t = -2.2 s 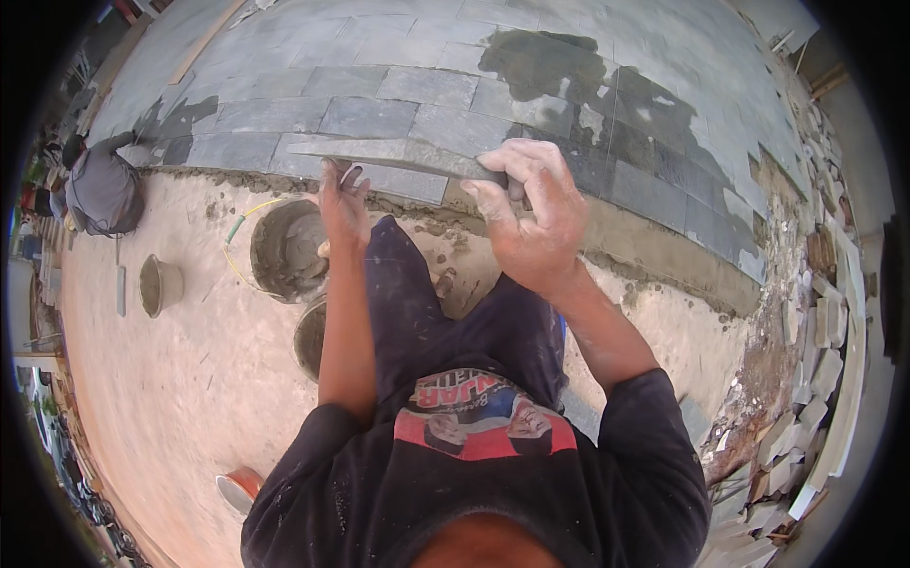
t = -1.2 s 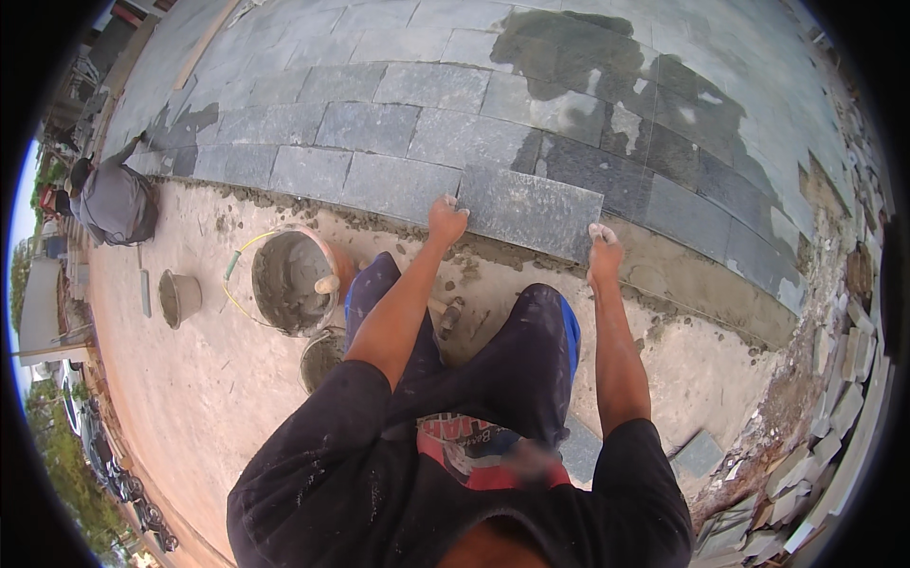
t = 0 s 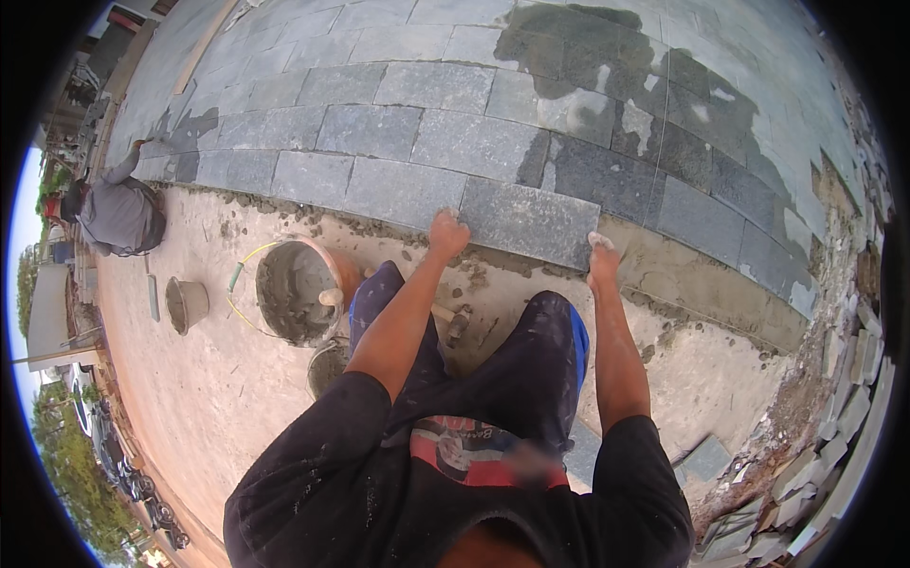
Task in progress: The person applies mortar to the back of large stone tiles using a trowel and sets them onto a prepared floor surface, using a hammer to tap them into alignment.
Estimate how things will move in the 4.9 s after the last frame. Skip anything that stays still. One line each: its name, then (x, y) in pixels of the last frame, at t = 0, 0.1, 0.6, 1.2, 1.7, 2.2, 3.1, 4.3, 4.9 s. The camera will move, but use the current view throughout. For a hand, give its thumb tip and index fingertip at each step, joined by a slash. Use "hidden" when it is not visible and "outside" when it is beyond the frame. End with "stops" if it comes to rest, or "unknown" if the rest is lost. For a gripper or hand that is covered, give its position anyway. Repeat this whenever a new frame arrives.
wooden-handled hammer: (446, 315) (446, 315) (446, 315) (446, 315) (446, 315) (446, 315) (446, 315) (487, 309) (621, 301)
left hand: (462, 225)/(456, 215) (463, 225)/(456, 215) (458, 222)/(454, 217) (445, 230)/(444, 235) (447, 232)/(446, 239) (449, 232)/(449, 237) (455, 230)/(451, 235) (485, 246)/(477, 241) (525, 243)/(515, 216)
right hand: (591, 236)/(590, 232) (591, 236)/(591, 232) (591, 236)/(591, 232) (593, 233)/(591, 233) (590, 235)/(590, 237) (582, 234)/(592, 240) (580, 234)/(593, 238) (512, 325)/(511, 307) (642, 334)/(659, 317)

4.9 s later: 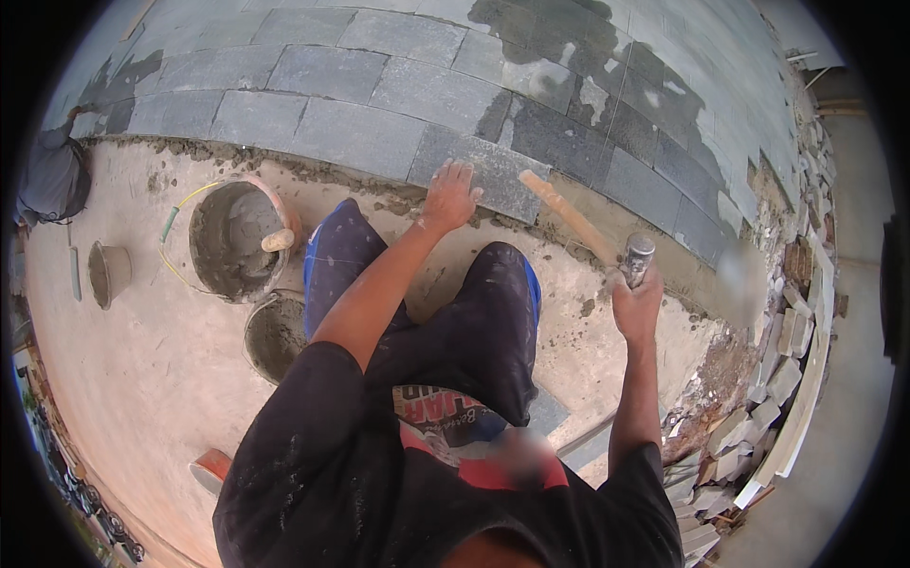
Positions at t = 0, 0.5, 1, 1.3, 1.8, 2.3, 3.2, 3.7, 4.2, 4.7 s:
wooden-handled hammer: (593, 237) (582, 207) (566, 202) (560, 190) (552, 180) (499, 133) (534, 147) (561, 200) (557, 200) (542, 172)
right hand: (607, 272)/(621, 258) (590, 227)/(610, 221) (580, 215)/(600, 206) (575, 208)/(593, 196) (568, 188)/(587, 181) (521, 143)/(540, 132) (555, 159)/(577, 148) (578, 218)/(598, 213) (572, 220)/(592, 211) (564, 190)/(583, 180)

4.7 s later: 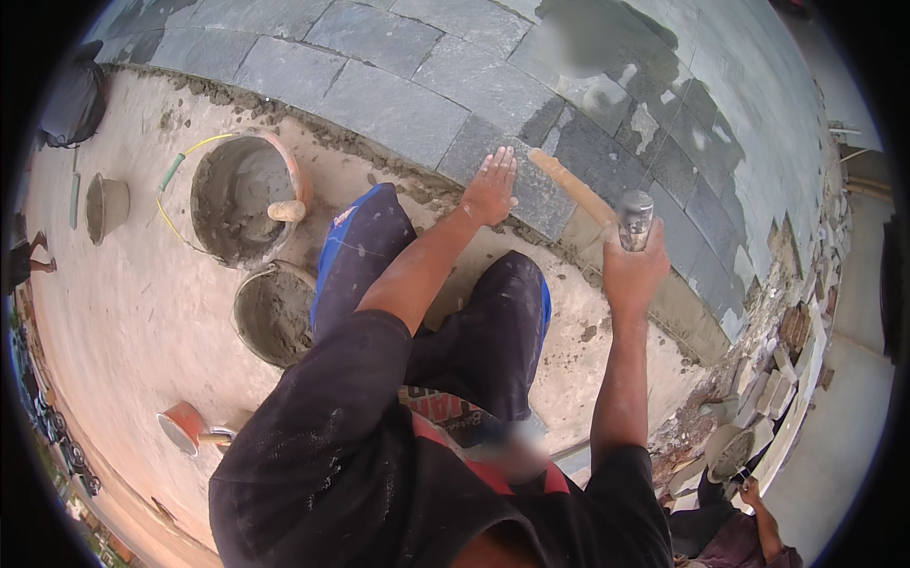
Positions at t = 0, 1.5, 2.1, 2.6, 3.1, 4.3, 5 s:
wooden-handled hammer: (594, 203) (605, 204) (592, 248) (600, 241) (594, 218) (612, 230) (555, 188)
left hand: (516, 197)/(515, 159) (515, 199)/(515, 135) unknown
right hand: (610, 226)/(631, 220) (615, 231)/(633, 232) (597, 278)/(616, 274) (603, 271)/(621, 270) (597, 249)/(618, 243) (618, 261)/(638, 255) (570, 222)/(593, 209)

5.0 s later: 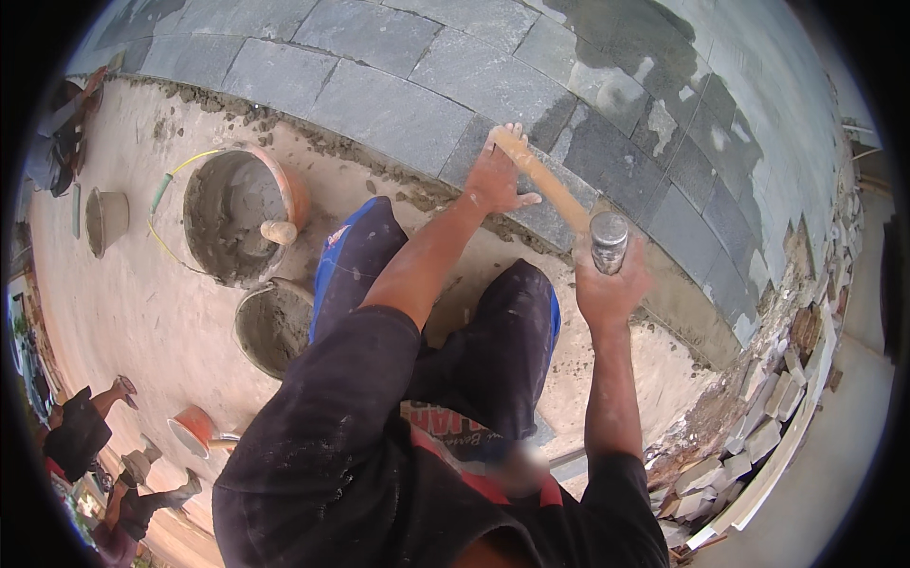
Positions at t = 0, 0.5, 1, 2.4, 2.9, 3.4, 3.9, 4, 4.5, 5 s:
wooden-handled hammer: (566, 204) (516, 177) (519, 164) (614, 279) (609, 310) (596, 286) (593, 281) (596, 273) (596, 228) (596, 239)
right hand: (582, 242)/(607, 229) (535, 228)/(557, 197) (533, 208)/(559, 183) (631, 310)/(644, 312) (620, 342)/(632, 345) (609, 319)/(624, 318) (606, 311)/(622, 311) (608, 308)/(623, 308) (607, 262)/(627, 258) (604, 274)/(624, 272)

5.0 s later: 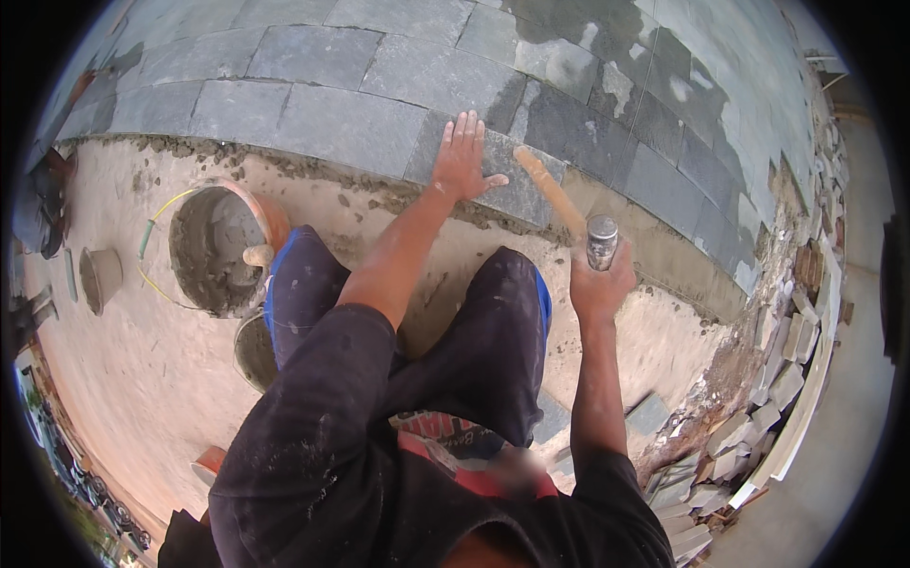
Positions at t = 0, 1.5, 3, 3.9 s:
wooden-handled hammer: (566, 209) (552, 269) (492, 302) (503, 294)
left hand: (506, 177)/(479, 120) (496, 172)/(471, 118) (371, 167)/(369, 149) (307, 200)/(297, 197)
right hand: (580, 241)/(600, 235) (577, 298)/(592, 293) (506, 269)/(516, 253) (441, 294)/(438, 284)

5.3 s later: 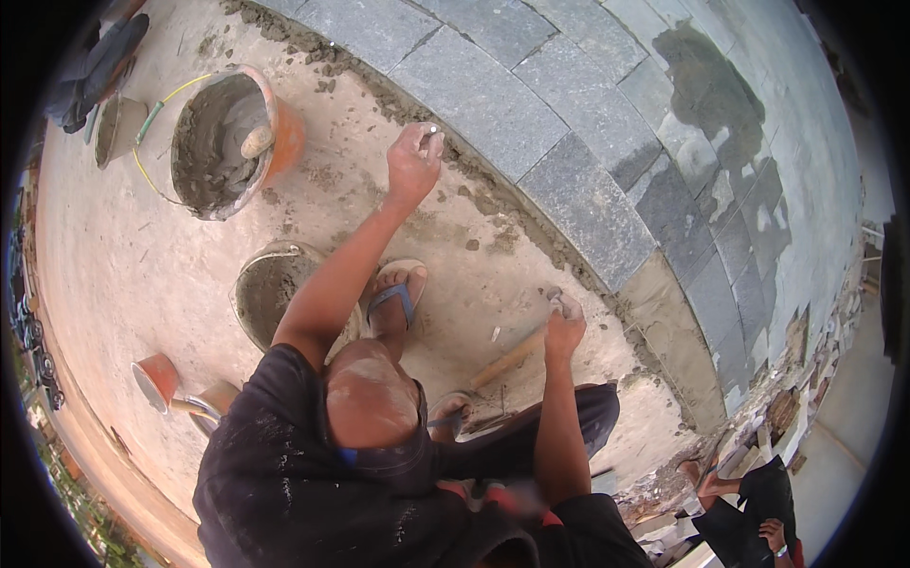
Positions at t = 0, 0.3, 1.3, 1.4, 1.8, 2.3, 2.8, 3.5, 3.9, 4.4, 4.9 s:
wooden-handled hammer: (529, 345) (531, 343) (537, 348) (542, 343) (537, 266) (492, 162) (484, 165) (501, 166) (497, 158) (499, 169) (480, 160)
small metal nail: (431, 133) (435, 131) (448, 132) (452, 131) (453, 132) (452, 131) (456, 132) (457, 132) (456, 131) (459, 130) (450, 132)
left hand: (437, 138)/(436, 132) (441, 136)/(440, 130) (452, 131)/(449, 128) stops
right hand: (554, 307)/(561, 295) (555, 339)/(557, 336) (544, 326)/(539, 322) (541, 332)/(538, 327) (522, 289)/(535, 267) (479, 184)/(504, 171) (476, 186)/(500, 178) (478, 180)/(501, 174) stops

